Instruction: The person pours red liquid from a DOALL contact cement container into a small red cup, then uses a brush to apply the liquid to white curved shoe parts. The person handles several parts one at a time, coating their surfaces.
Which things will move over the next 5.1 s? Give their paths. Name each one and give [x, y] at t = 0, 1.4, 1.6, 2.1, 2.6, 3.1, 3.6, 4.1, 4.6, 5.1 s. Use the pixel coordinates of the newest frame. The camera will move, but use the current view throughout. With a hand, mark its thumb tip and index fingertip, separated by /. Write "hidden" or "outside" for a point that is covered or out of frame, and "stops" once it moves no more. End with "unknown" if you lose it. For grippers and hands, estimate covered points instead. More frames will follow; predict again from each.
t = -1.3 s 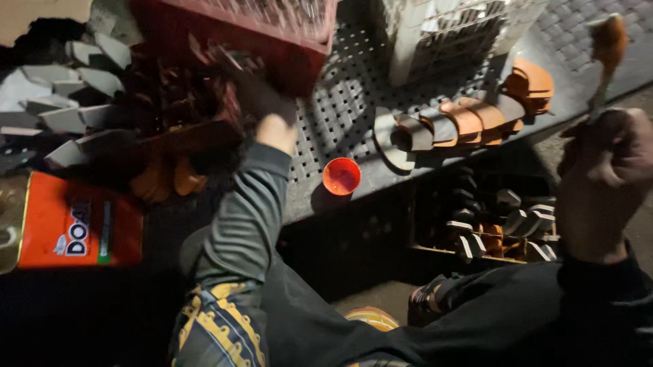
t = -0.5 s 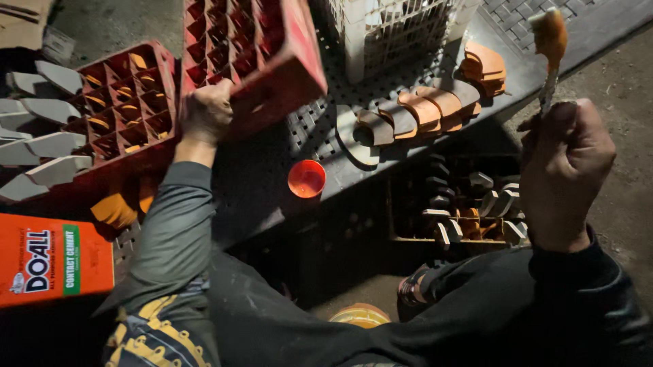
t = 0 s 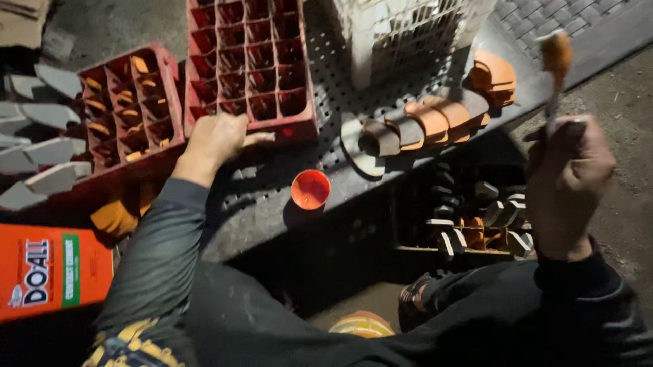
red plastic bottle crate: [248, 63] [249, 89] stops
glue-stained toothbrush: [554, 100] [494, 126] [487, 122] [385, 161] [374, 161] [382, 165] [394, 162] [402, 166] [508, 115] [619, 105]
stack of white curved shoe parts: hidden hidden hidden [312, 177] [330, 206] [341, 226] [357, 221] [359, 224] [439, 142] [526, 118]
left hand: [268, 140]/[237, 130] [339, 2]/outside [300, 19]/[292, 22] [298, 204]/[308, 198] [316, 231]/[323, 219] [324, 239]/[342, 246] [330, 243]/[350, 265] [342, 240]/[352, 235] [394, 171]/[395, 136] outside
right hand: [570, 122]/[542, 150] [508, 142]/[493, 151] [499, 143]/[483, 159] [382, 183]/[381, 181] [359, 197]/[356, 188] [361, 197]/[366, 192] [370, 200]/[376, 195] [385, 193]/[386, 187] [475, 147]/[466, 139] [570, 128]/[560, 129]

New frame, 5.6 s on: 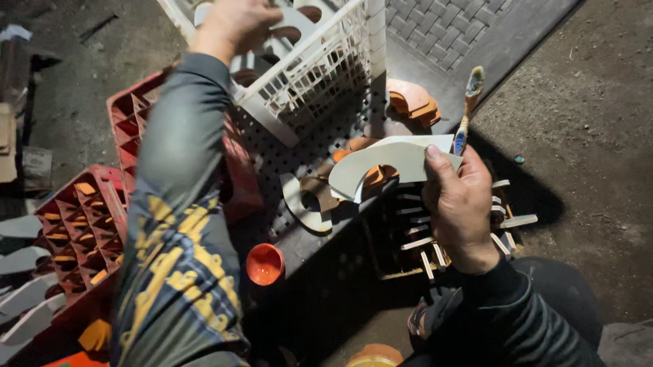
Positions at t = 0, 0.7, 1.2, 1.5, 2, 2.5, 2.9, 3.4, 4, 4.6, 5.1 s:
glue-stained toothbrush: [466, 115] [350, 174] [328, 234] [310, 261] [245, 258] [235, 266] [273, 262] [295, 239] [267, 252] [295, 255] [296, 270]
stack of white curved shoe parts: [390, 156] [299, 248] [280, 305] [264, 318] [230, 282] [199, 296] [193, 302] [189, 311] stops
orange DOALL contact cement can: [73, 361] [73, 361] [73, 361] [73, 361] [73, 361] [73, 361] [73, 361] [73, 361] outside outside [107, 349]
round metal screw cap: hidden hidden hidden hidden outside hidden hidden hidden outside outside [59, 349]
left hand: [269, 28]/[275, 20] [266, 235]/[301, 229] [278, 320]/[294, 298] [284, 325]/[269, 305] [253, 288]/[232, 277] [232, 298]/[218, 297] [225, 305]/[211, 305] [172, 314]/[167, 314] outside outside outside/[40, 346]
right hand: [435, 148]/[428, 146] [345, 211]/[340, 197] [337, 257]/[331, 252] [299, 289]/[310, 273] [241, 292]/[253, 273] [238, 297]/[247, 284] [279, 282]/[284, 273] [305, 255]/[314, 247] [277, 259]/[270, 243] [308, 270]/[303, 251] [309, 283]/[301, 262]

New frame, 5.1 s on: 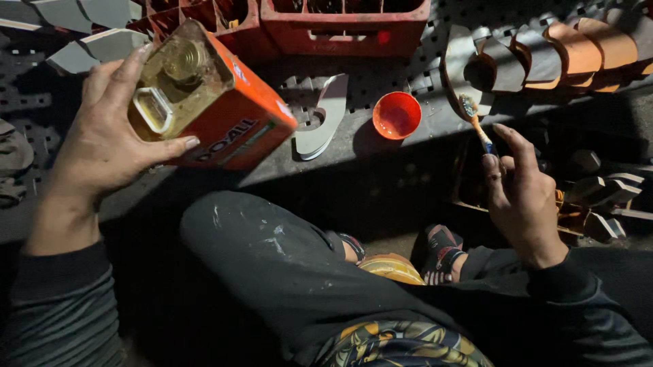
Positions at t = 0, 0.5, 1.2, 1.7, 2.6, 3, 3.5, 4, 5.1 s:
glue-stained toothbrush: [481, 134] [469, 143] [466, 142] [449, 140] [453, 147] [464, 137] [457, 141] [453, 143] [441, 146]
orange DOALL contact cement can: [209, 107] [220, 105] [198, 95] stops
round metal screw cap: [185, 61] [194, 54] [3, 30] [149, 159] [162, 162] stops
round silver inner seal plug: hidden hidden [183, 45] [183, 45] [184, 48] [110, 23] [326, 110] [303, 120] [314, 117]
left hand: [186, 149]/[142, 50] [207, 92]/[202, 39] [43, 58]/[16, 28] [141, 147]/[136, 136] [177, 65]/[177, 58] [100, 22]/[102, 9] [316, 107]/[319, 94] [294, 121]/[294, 110] [308, 106]/[306, 110]
right hand: [486, 156]/[502, 124] [476, 166]/[488, 134] [477, 168]/[487, 136] [459, 164]/[467, 131] [460, 170]/[469, 137] [470, 162]/[481, 130] [460, 163]/[473, 138] [456, 168]/[466, 143] [447, 165]/[453, 147]

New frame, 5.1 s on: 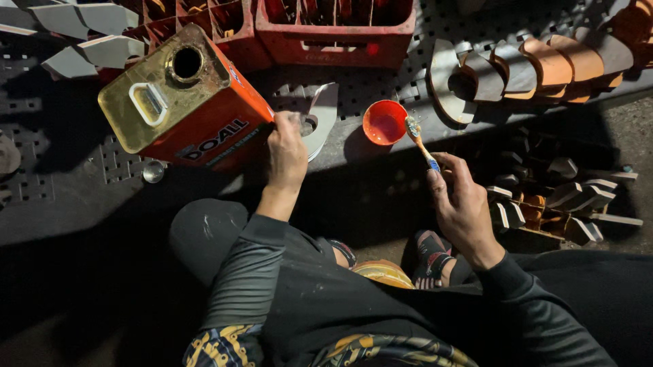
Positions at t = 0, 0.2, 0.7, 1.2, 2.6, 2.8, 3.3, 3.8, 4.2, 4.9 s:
glue-stained toothbrush: [425, 153] [424, 151] [425, 143] [430, 145] [456, 146] [459, 143] [428, 101] [416, 85] [440, 85] [452, 99]
orange DOALL contact cement can: [186, 107] [186, 107] [186, 107] [186, 107] [186, 107] [186, 107] [180, 94] [171, 92] [204, 117] [287, 166]
small red cup: [386, 122] [386, 122] [386, 122] [386, 122] [386, 122] [386, 122] [386, 122] [380, 113] [391, 122] [417, 150]
round silver inner seal plug: [304, 124] [308, 102] [302, 79] [305, 77] hidden [299, 91] stops
left hand: [298, 114]/[296, 118] [311, 100]/[305, 97] [301, 80]/[299, 79] [296, 61]/[293, 62] [315, 80]/[310, 69] [283, 123]/[277, 116] [178, 145]/[141, 119] [188, 147]/[184, 127] [223, 176]/[117, 93] [287, 213]/[269, 127]
right hand: [431, 172]/[436, 154] [431, 170]/[436, 154] [431, 163]/[436, 147] [434, 165]/[438, 150] [458, 166]/[464, 153] [463, 166]/[471, 145] [374, 151]/[418, 101] [375, 142]/[401, 93] [381, 158]/[420, 100] [407, 183]/[445, 126]

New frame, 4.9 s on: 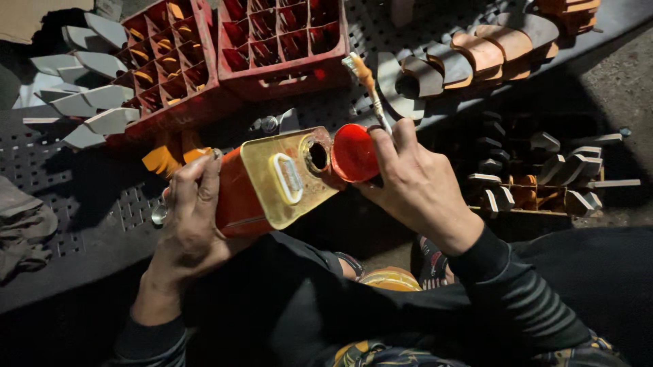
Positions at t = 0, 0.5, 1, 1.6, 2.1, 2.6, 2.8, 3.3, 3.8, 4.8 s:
glue-stained toothbrush: [377, 105] [376, 117] [377, 126] [377, 125] [392, 109] [410, 96] [405, 97] [386, 105] [388, 110] [402, 101]
orange DOALL contact cement can: [255, 189] [250, 190] [253, 185] [262, 177] [274, 168] [281, 160] [277, 161] [258, 167] [264, 166] [277, 169]
small red cup: [355, 154] [354, 159] [352, 159] [351, 154] [365, 141] [379, 129] [375, 130] [360, 138] [364, 140] [370, 132]
left hand: [260, 228]/[215, 158] [259, 235]/[235, 152] [269, 222]/[265, 144] [279, 213]/[285, 135] [273, 206]/[259, 127] [278, 200]/[255, 127] [271, 199]/[257, 124] [270, 205]/[279, 124] [276, 206]/[283, 125] [279, 203]/[256, 141]
right hand: [360, 185]/[374, 129] [354, 186]/[373, 142] [351, 183]/[369, 143] [349, 177]/[369, 138] [358, 166]/[383, 125] [370, 155]/[398, 110] [373, 154]/[395, 108] [359, 164]/[379, 122] [352, 160]/[376, 117] [368, 158]/[390, 115]

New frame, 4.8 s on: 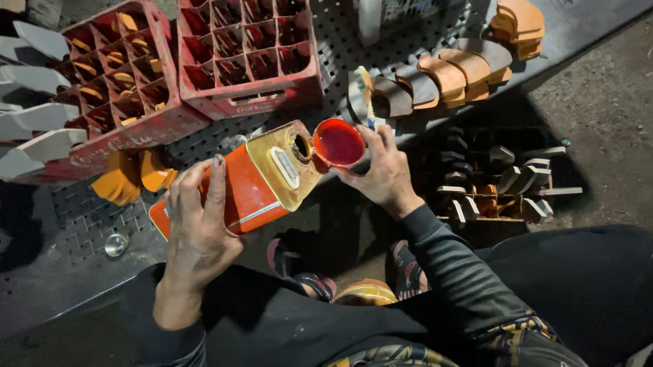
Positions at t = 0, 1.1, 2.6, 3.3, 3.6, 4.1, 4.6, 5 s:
glue-stained toothbrush: [368, 110] outside outside [359, 110] [357, 120] [348, 118] [369, 111] [405, 93]
orange DOALL contact cement can: [243, 189] [243, 182] [192, 176] [130, 193] [152, 169] [136, 179] stops
small red cup: [339, 144] [285, 58] outside [330, 144] [329, 150] [320, 153] stops
left hand: [247, 221]/[218, 160] [249, 228]/[187, 164] [195, 232]/[95, 176] [163, 215]/[80, 236] [190, 195]/[100, 212] [243, 201]/[191, 185] [248, 153]/[243, 130] [233, 143]/[224, 132]
right hand: [337, 168]/[357, 124] [300, 103]/[327, 24] [247, 62]/outside [337, 162]/[351, 127] [335, 173]/[350, 135] [322, 177]/[342, 125] [330, 176]/[362, 113] [356, 155]/[407, 89]

